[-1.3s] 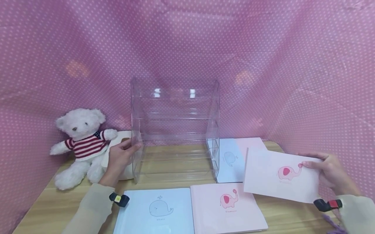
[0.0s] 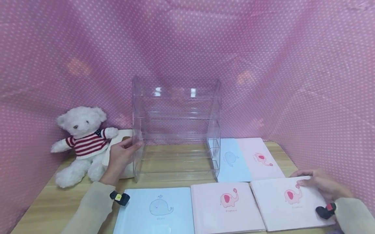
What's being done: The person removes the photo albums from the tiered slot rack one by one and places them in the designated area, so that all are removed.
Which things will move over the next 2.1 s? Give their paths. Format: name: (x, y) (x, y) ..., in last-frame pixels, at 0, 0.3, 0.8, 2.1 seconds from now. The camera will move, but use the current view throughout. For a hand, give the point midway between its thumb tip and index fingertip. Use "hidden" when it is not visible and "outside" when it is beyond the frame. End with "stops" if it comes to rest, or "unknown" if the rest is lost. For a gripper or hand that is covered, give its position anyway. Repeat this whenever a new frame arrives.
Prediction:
right hand: (290, 180) (288, 181) (287, 177) (289, 155)

